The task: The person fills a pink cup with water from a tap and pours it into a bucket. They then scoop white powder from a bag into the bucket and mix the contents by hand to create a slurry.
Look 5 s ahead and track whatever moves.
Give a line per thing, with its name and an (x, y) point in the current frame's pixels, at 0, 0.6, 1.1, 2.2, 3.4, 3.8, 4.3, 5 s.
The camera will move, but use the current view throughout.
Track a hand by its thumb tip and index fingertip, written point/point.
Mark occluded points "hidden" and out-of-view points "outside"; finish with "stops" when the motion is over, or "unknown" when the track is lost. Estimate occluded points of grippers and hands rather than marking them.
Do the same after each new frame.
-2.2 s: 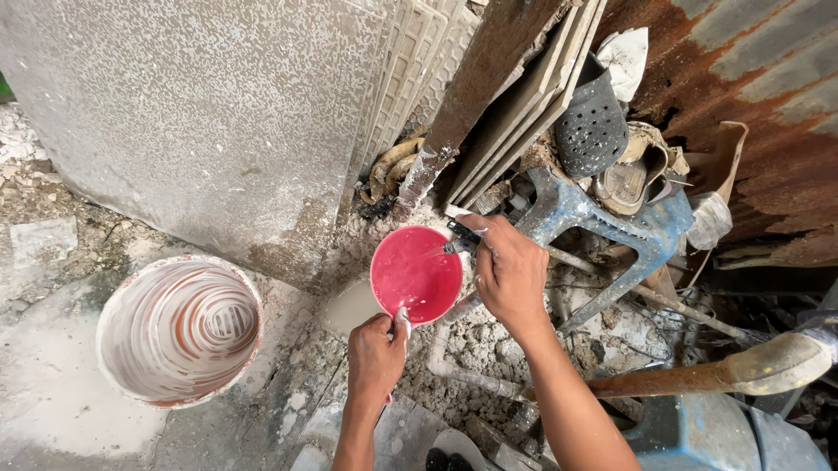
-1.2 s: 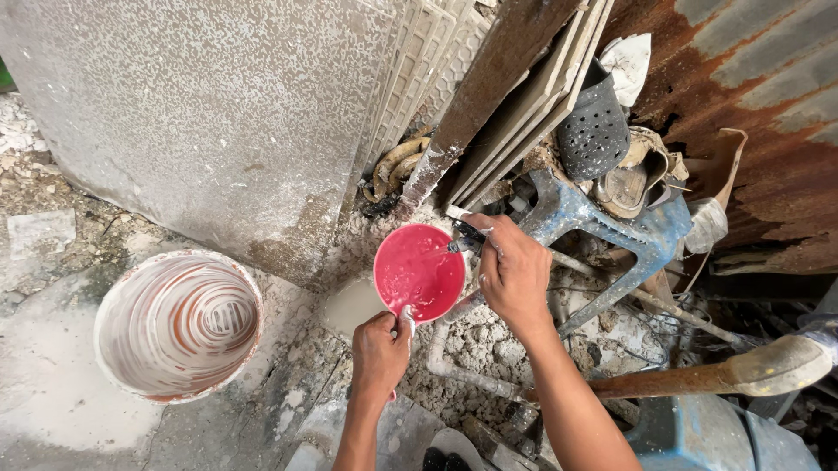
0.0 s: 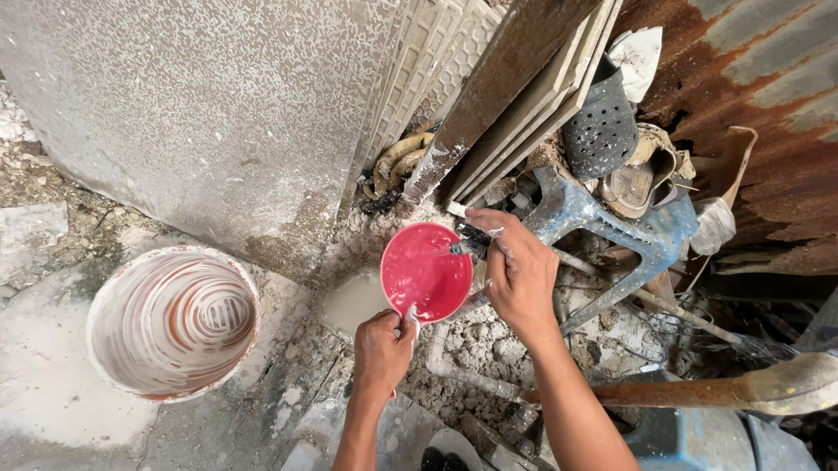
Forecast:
pink plastic cup with handle: (427, 273) (424, 273) (303, 293) (105, 365) (301, 251) (429, 263) (425, 256) (418, 254)
black tap handle: (475, 235) (492, 245) (501, 253) (501, 253) (501, 253) (467, 220) (473, 227) (472, 229)
left hand: (411, 318)/(408, 330) (409, 319)/(409, 334) (303, 344)/(303, 359) (138, 395)/(130, 418) (292, 315)/(295, 316) (419, 307)/(416, 324) (422, 304)/(408, 320) (409, 299)/(400, 318)
right hand: (503, 240)/(474, 221) (515, 257)/(496, 276) (409, 346)/(403, 351) (274, 309)/(272, 307) (507, 289)/(497, 251) (453, 218)/(452, 202) (471, 220)/(464, 211) (498, 237)/(471, 216)

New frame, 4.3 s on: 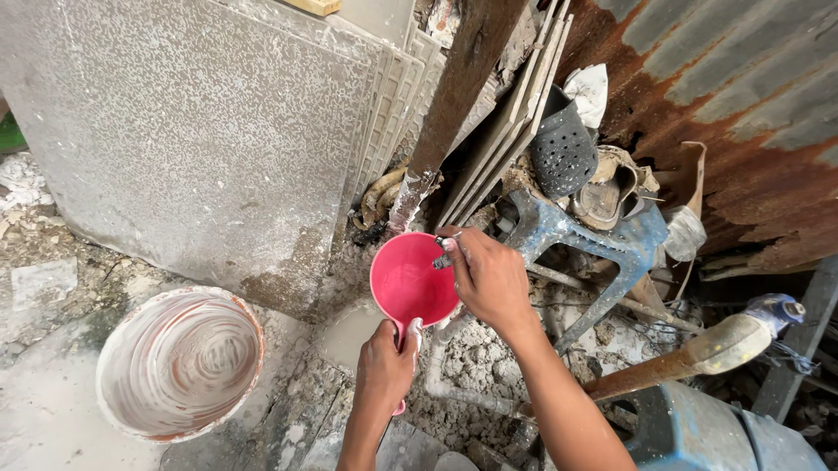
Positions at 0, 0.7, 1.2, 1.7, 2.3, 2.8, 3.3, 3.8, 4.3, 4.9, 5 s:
pink plastic cup with handle: (415, 279) (408, 278) (407, 286) (403, 295) (405, 295) (407, 296) (405, 294) (401, 293) stops
left hand: (415, 324)/(403, 342) (402, 320)/(395, 340) (392, 325)/(398, 342) (388, 330)/(386, 347) (388, 336)/(390, 348) (391, 330)/(393, 347) stops
right hand: (450, 239)/(443, 232) (476, 252)/(450, 235) stops

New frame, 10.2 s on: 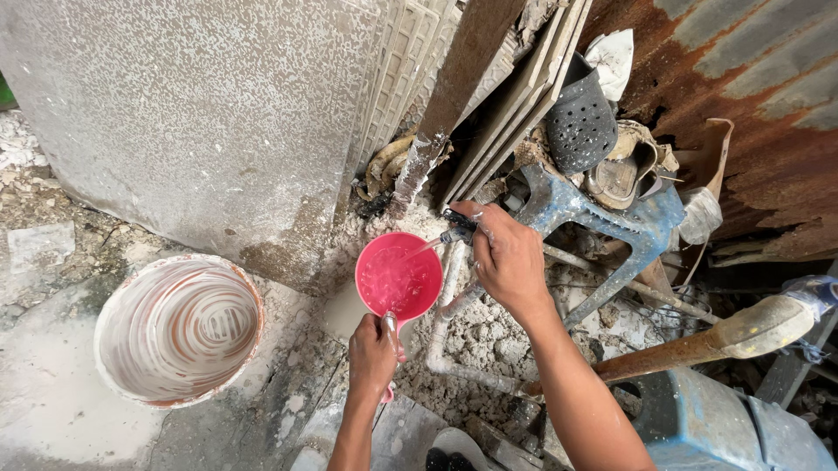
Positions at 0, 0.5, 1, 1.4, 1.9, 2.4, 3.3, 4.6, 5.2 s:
pink plastic cup with handle: (399, 276) (402, 277) (400, 278) (401, 279) (403, 279) (405, 280) (304, 285) (148, 320) outside
left hand: (388, 313)/(396, 328) (391, 313)/(399, 329) (389, 316)/(395, 327) (389, 316)/(394, 328) (392, 316)/(397, 330) (394, 316)/(399, 331) (307, 336)/(306, 352) (192, 380)/(178, 361) outside
right hand: (487, 230)/(458, 209) (486, 230)/(458, 208) (488, 228)/(458, 207) (487, 228)/(459, 208) (489, 230)/(458, 214) (491, 234)/(457, 229) (445, 307)/(438, 327) (389, 278)/(378, 269) (439, 317)/(417, 299)

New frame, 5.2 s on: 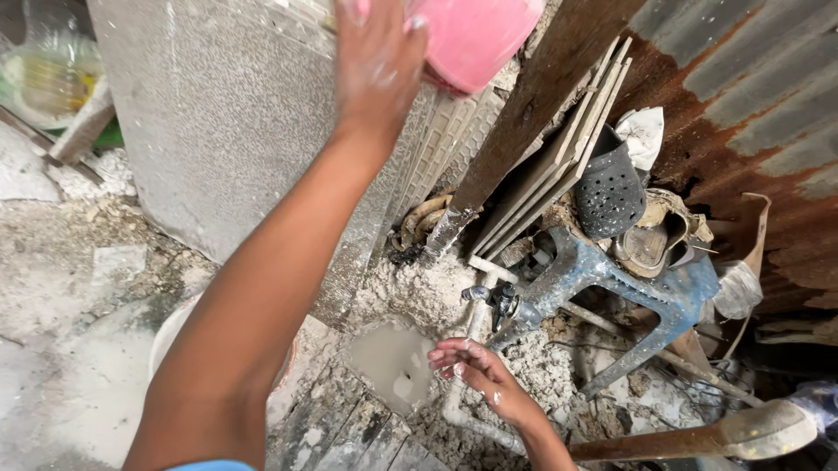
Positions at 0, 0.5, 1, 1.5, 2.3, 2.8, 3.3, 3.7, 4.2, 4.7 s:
pink plastic cup with handle: (474, 39) (494, 30) (494, 30) (494, 30) hidden hidden hidden hidden hidden hidden
plaster-coated orange bucket: (229, 360) (229, 360) (186, 374) hidden hidden hidden hidden hidden hidden outside
left hand: (402, 50)/(404, 31) (184, 295)/(117, 262) (163, 402)/(172, 403) unknown
right hand: (458, 368)/(439, 348) (339, 336)/(331, 325) (196, 319)/(214, 315) unknown

